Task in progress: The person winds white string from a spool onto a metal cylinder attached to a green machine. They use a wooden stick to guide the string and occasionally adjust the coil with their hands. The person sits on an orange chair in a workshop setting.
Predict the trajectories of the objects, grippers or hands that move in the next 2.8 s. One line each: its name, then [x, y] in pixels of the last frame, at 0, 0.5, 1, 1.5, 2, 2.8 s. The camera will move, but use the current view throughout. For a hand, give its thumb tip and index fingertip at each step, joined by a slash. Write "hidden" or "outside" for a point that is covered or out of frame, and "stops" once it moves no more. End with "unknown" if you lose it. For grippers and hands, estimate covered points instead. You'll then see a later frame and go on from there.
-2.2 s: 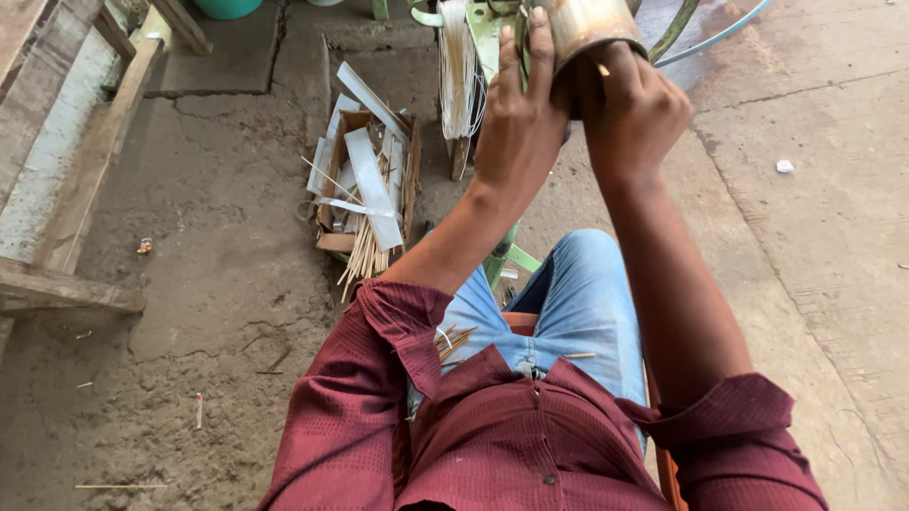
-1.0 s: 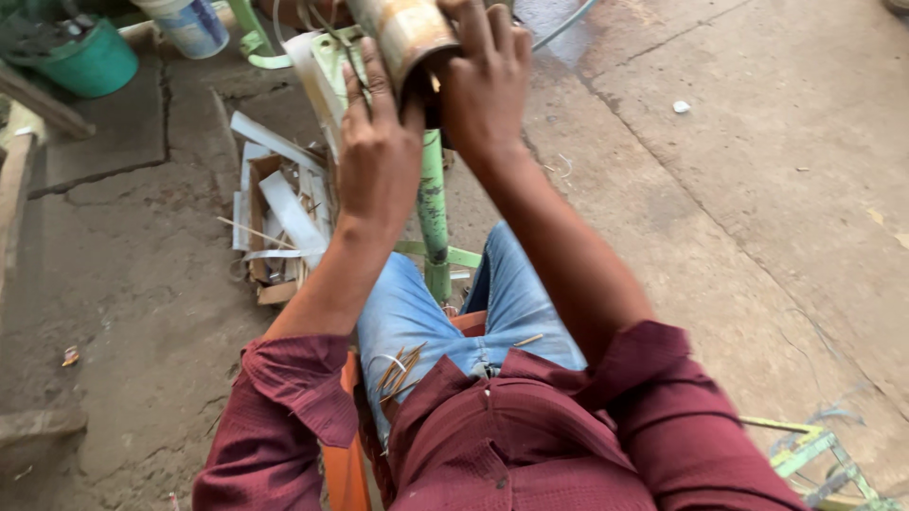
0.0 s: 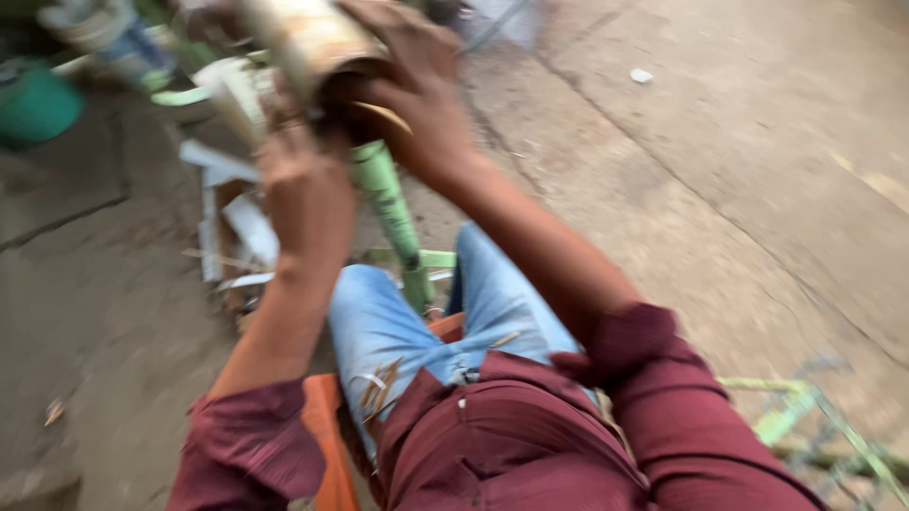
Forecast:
metal cylinder: [315, 45] [276, 117] [255, 161] stops
thin wooden stick: [386, 116] [494, 207] [484, 243] [460, 256] [464, 273] [431, 272]
left hand: [332, 129]/[331, 100] [287, 98]/[277, 116] [307, 164]/[323, 193] [413, 273]/[406, 258] [437, 293]/[438, 275] [441, 287]/[427, 279]
right hand: [348, 108]/[341, 92] [513, 246]/[503, 268] [523, 279]/[485, 289] [504, 261]/[497, 250] [485, 270]/[490, 263] [484, 251]/[484, 235]

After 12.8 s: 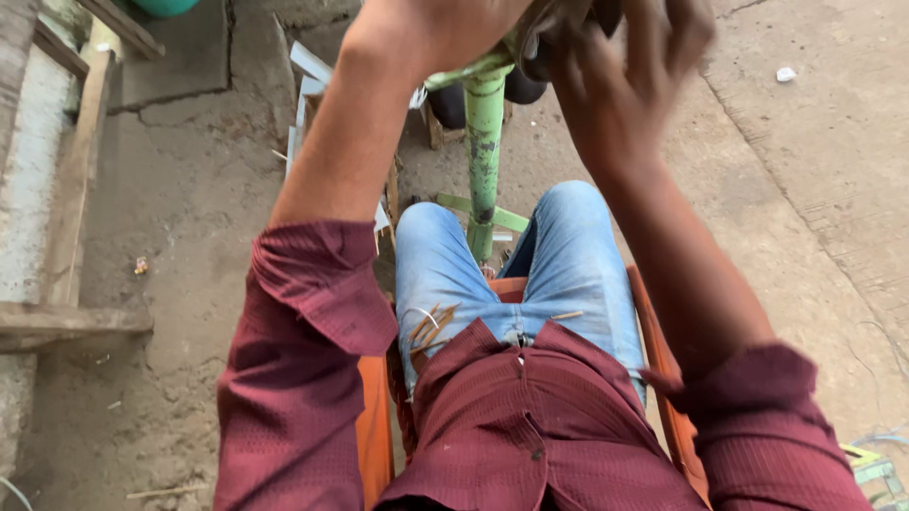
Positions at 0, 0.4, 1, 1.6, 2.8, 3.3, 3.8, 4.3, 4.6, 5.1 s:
metal cylinder: [557, 31] [552, 8] outside outside [492, 13] [510, 6] [510, 6] outside [429, 39] outside
coil of white string: hidden [389, 43] [405, 153] [563, 81] [587, 70] [588, 81] [588, 62] stops
green swivel plate with hooks: hidden [477, 29] [467, 21] [491, 10] [450, 13] [450, 13] [450, 13] outside [453, 33] [456, 8]
right hand: [578, 56]/[573, 33] [606, 145]/[621, 143] [610, 225]/[617, 221] [507, 175]/[497, 136] [488, 95]/[474, 64] [599, 52]/[621, 18] [572, 191]/[585, 169] [512, 258]/[512, 241] [529, 238]/[518, 225] [518, 278]/[516, 261]

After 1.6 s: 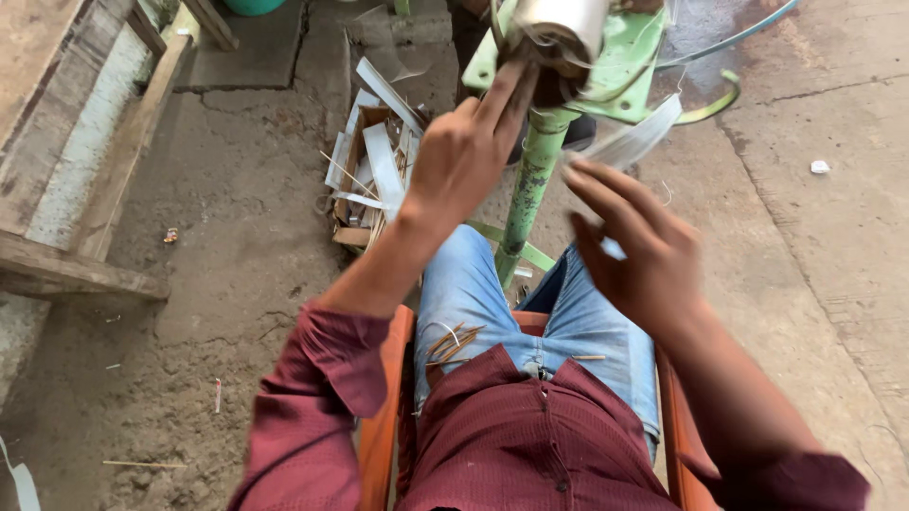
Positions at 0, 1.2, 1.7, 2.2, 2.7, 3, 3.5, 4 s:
metal cylinder: [561, 31] [563, 68] [581, 65] [581, 65] outside [508, 84] [544, 29] [590, 43]
coil of white string: [632, 139] [654, 133] [650, 141] [663, 126] stops
green swivel plate with hooks: [575, 68] [546, 67] [546, 67] [546, 67] [584, 13] [538, 83] [547, 62] [539, 49]
left hand: [502, 121]/[537, 78] [548, 51]/[564, 9] [538, 313]/[541, 304] [517, 285]/[525, 270] [571, 134]/[571, 85] [560, 152]/[554, 117] [559, 187]/[548, 155] [569, 244]/[585, 198]
right hand: [576, 217]/[577, 180] [557, 141]/[549, 112] [659, 117]/[684, 91] [610, 239]/[626, 221] [546, 296]/[549, 279] [565, 279]/[556, 265] [548, 316]/[548, 299] [736, 139]/[744, 123]

